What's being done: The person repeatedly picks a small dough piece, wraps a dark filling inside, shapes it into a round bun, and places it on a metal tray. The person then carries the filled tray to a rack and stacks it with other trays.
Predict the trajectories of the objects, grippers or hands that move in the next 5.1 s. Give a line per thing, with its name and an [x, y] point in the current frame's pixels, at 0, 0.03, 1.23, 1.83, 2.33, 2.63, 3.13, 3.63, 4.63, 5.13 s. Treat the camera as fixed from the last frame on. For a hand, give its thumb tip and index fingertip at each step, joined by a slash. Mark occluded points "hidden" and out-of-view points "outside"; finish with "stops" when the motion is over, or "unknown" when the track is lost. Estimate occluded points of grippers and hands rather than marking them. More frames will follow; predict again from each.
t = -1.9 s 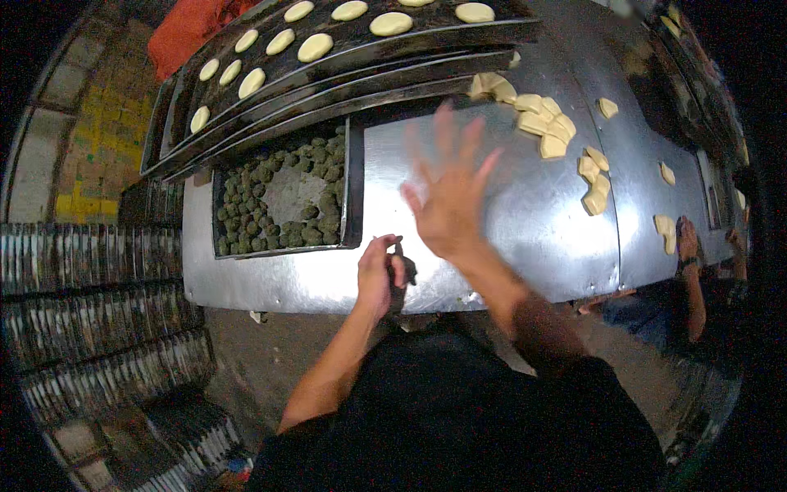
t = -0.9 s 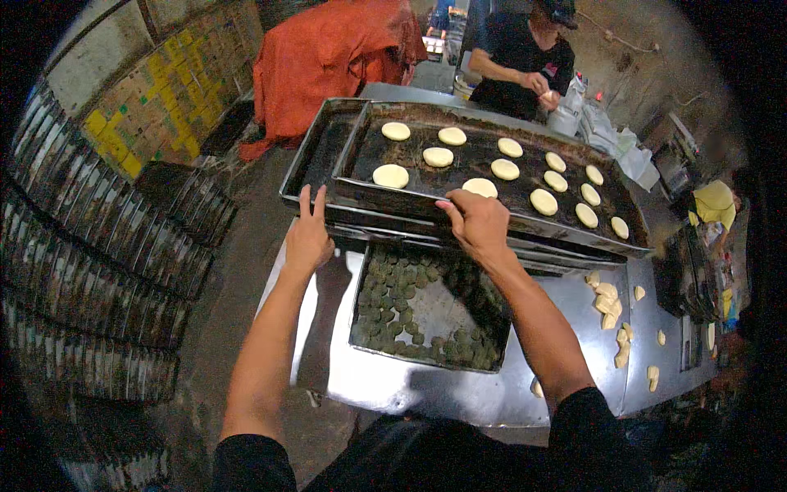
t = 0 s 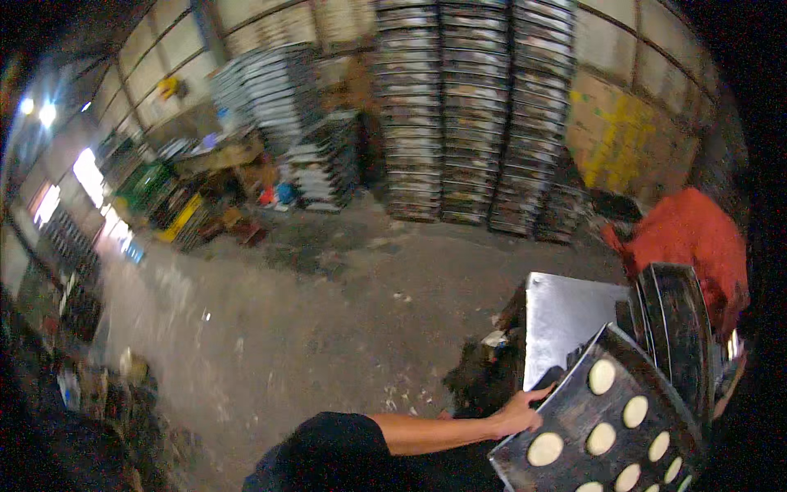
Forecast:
metal baking tray of round buns: [617, 445] [618, 439] outside hidden hidden hidden hidden hidden hidden hidden
left hand: [545, 422]/[568, 382] [535, 426]/[556, 386] outside unknown

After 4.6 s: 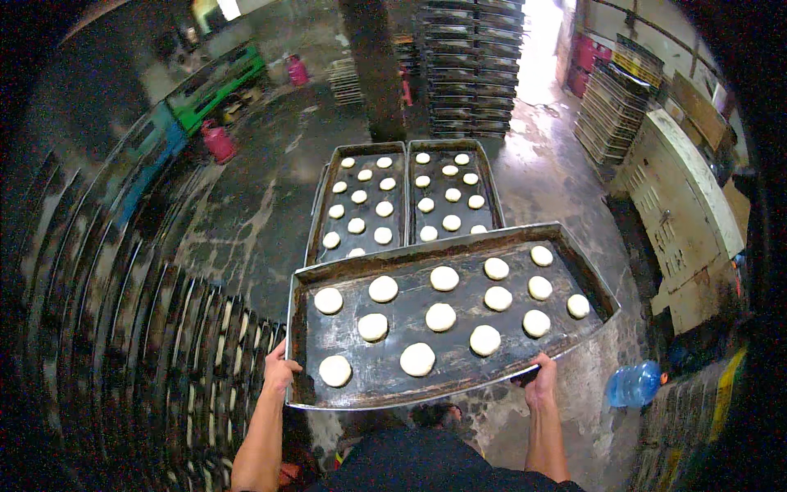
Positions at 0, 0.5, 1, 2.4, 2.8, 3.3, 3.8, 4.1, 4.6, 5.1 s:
metal baking tray of round buns: [440, 317] [444, 321] [456, 329] [607, 417] hidden hidden hidden hidden hidden hidden
left hand: [300, 369]/[296, 337] [295, 348]/[292, 315] [306, 363]/[291, 328] outside outside unknown
right hand: [534, 359]/[532, 361] [529, 346]/[521, 341] [485, 386]/[494, 372] outside outside outside unknown

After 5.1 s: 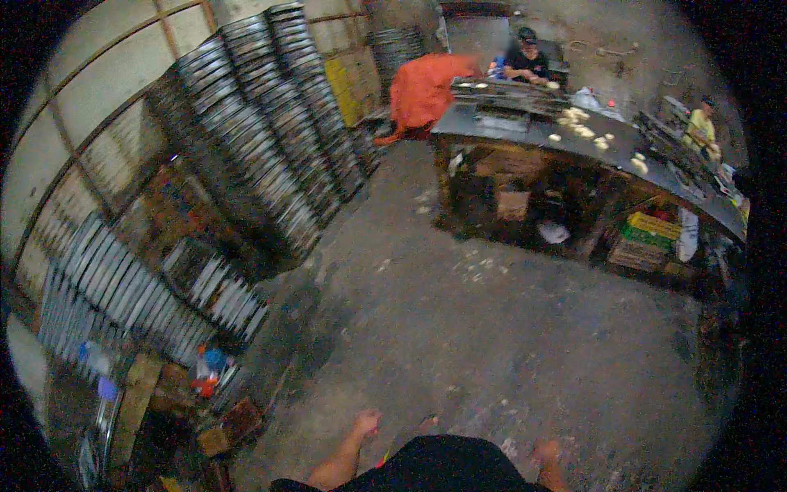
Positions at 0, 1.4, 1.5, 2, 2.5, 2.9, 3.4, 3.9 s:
round filled dough bun: [555, 138] [550, 126] [550, 134] [533, 121] [496, 100] [469, 87] stops
bunch of cut dough pieces: [578, 127] [578, 127] [578, 127] [575, 139] [574, 143] [556, 121] [552, 141] [551, 120]
small dough piece: hidden hidden hidden hidden hidden hidden [541, 145] [534, 124]
left hand: [381, 415]/[380, 416] [544, 146]/[541, 143] [545, 153]/[541, 150] [529, 131]/[528, 132] [457, 98]/[452, 96] [489, 97]/[488, 97] [539, 145]/[539, 143] [537, 127]/[534, 127]
right hand: [542, 425]/[544, 424] [575, 153]/[583, 145] [574, 148]/[581, 138] [576, 144]/[580, 141] [579, 135]/[579, 141] [555, 127]/[557, 119] [546, 150]/[549, 143] [534, 121]/[535, 121]

